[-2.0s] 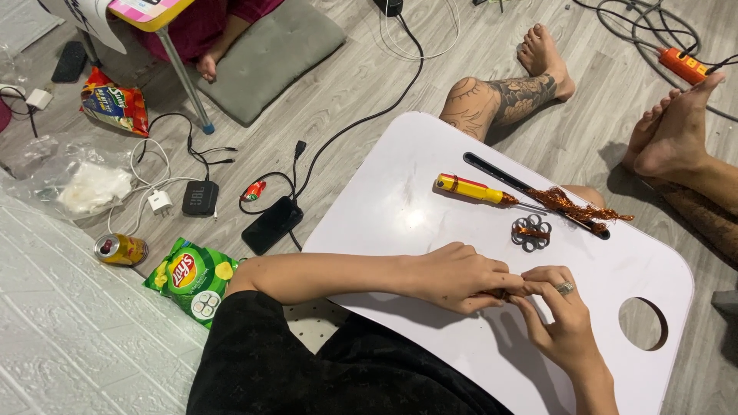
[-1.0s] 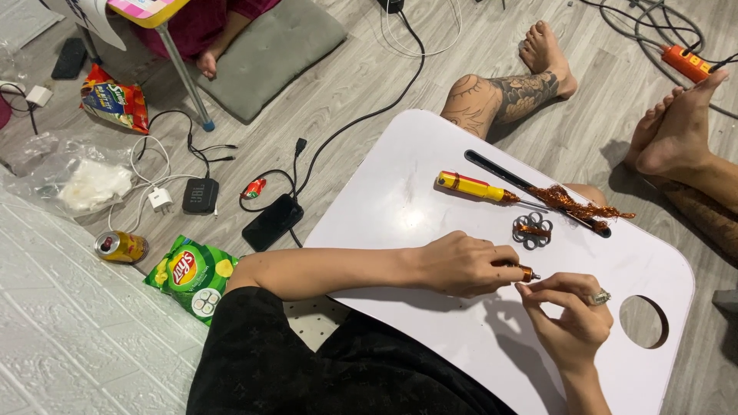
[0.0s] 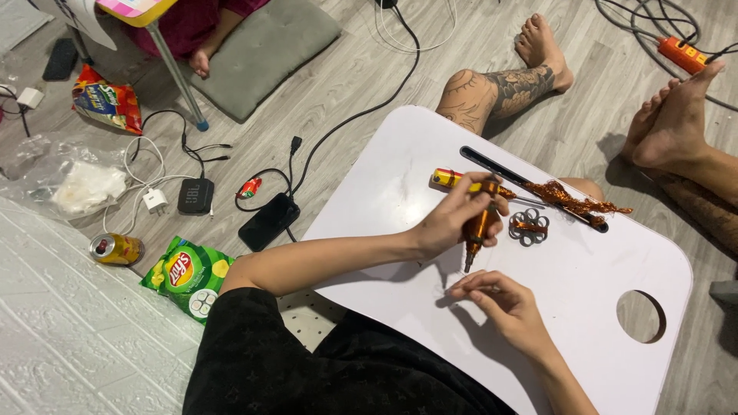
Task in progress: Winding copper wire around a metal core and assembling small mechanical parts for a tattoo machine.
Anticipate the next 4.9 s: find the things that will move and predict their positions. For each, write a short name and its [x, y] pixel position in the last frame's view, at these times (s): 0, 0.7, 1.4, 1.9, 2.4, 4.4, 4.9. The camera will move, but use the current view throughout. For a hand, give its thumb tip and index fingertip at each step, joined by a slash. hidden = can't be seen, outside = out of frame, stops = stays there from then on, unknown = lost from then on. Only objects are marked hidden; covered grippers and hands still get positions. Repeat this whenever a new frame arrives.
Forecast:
copper-wound metal core: [479, 219] [457, 187] [437, 170] [423, 158] [423, 155] [403, 143] [444, 192]
small ball of copper wire: hidden hidden hidden hidden hidden [622, 353] [649, 354]
left hand: [485, 199]/[498, 179] [452, 163]/[458, 147] [422, 142]/[426, 136] [413, 135]/[415, 124] [412, 133]/[414, 124] [393, 121]/[387, 108] [455, 165]/[457, 145]
right hand: [471, 297]/[464, 288] [541, 319]/[517, 316] [602, 338]/[580, 346] outside outside outside outside

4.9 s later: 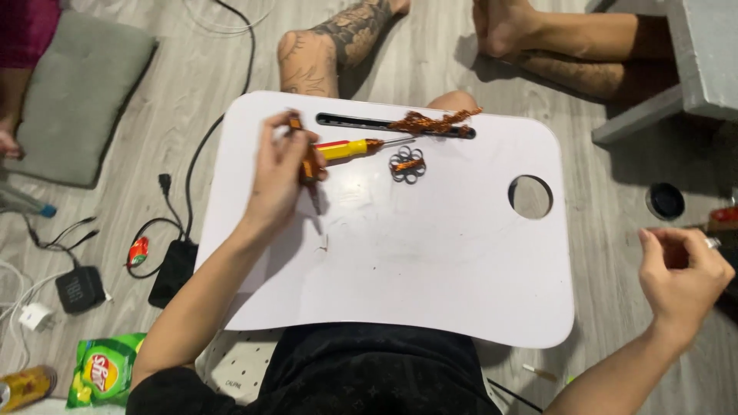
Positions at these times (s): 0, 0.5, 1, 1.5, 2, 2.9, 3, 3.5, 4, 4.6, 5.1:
copper-wound metal core: [307, 165] [346, 169] [368, 188] [377, 194] [390, 204] [382, 200] [389, 209] [392, 238] [384, 201] [387, 232] [391, 237]
small ball of copper wire: [548, 224] [567, 215] [564, 209] stops
left hand: [301, 134]/[298, 111] [360, 172]/[364, 147] [382, 193]/[384, 166] [389, 208]/[381, 168] [389, 222]/[394, 197] [392, 206]/[395, 183] [397, 219]/[404, 195] [393, 251]/[402, 227] [386, 203]/[391, 200] [390, 253]/[390, 227] [392, 253]/[393, 232]
right hand: [650, 235]/[655, 236] [620, 258]/[634, 222] [378, 235]/[382, 209] [404, 211]/[394, 212] [413, 216]/[406, 216] [412, 210]/[407, 218] [417, 209]/[415, 217] [416, 203]/[418, 209] [408, 217]/[410, 223] [403, 226]/[405, 226] [409, 210]/[417, 224]

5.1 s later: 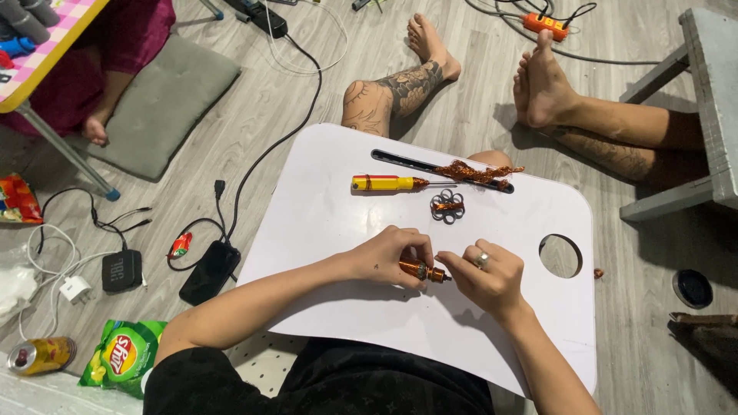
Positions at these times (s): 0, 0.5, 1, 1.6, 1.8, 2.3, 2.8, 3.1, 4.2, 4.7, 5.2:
copper-wound metal core: [423, 271] [421, 266] [411, 261] [413, 258] [415, 257] [415, 256] [418, 256] [416, 262] [419, 252] stops
left hand: [421, 286]/[425, 266] [423, 283]/[430, 255] [417, 274]/[428, 242] [417, 270]/[427, 248] [417, 269]/[427, 252] [418, 266]/[426, 250] [418, 264]/[430, 250] [413, 272]/[427, 257] [415, 262]/[415, 248] stops
right hand: [446, 247]/[450, 261] [440, 252]/[448, 265] [432, 254]/[446, 270] [432, 256]/[437, 270] [436, 258]/[433, 267] [437, 261]/[431, 268] [432, 266]/[433, 270] [431, 266]/[429, 271] [435, 267]/[424, 258] stops

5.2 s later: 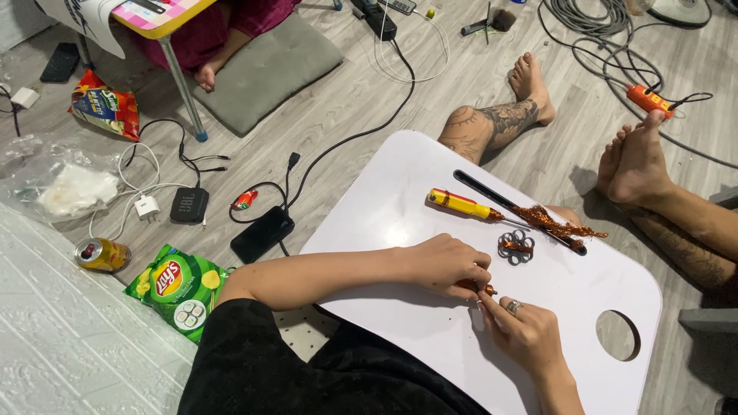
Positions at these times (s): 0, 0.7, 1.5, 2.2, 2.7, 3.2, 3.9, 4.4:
left hand: [472, 298]/[473, 286] [466, 293]/[480, 279] [466, 297]/[477, 279] [466, 299]/[485, 275] [468, 298]/[472, 278] [467, 299]/[471, 278] [468, 298]/[469, 278] [481, 285]/[482, 271]
right hand: [488, 304]/[483, 297] [492, 306]/[483, 294] [489, 309]/[479, 295] [487, 308]/[479, 295] [486, 307]/[478, 293] [487, 306]/[479, 296] [486, 306]/[478, 295] [498, 298]/[487, 283]

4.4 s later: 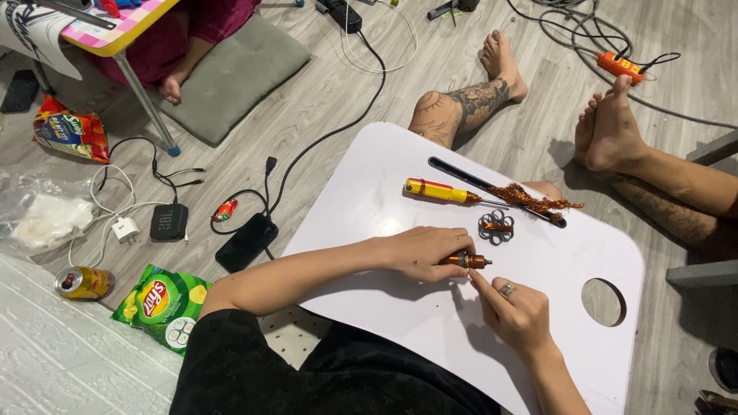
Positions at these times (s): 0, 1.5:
copper-wound metal core: [464, 261] [469, 281]
left hand: [465, 271]/[466, 258] [476, 289]/[478, 286]
right hand: [483, 283]/[471, 269] [490, 290]/[486, 286]

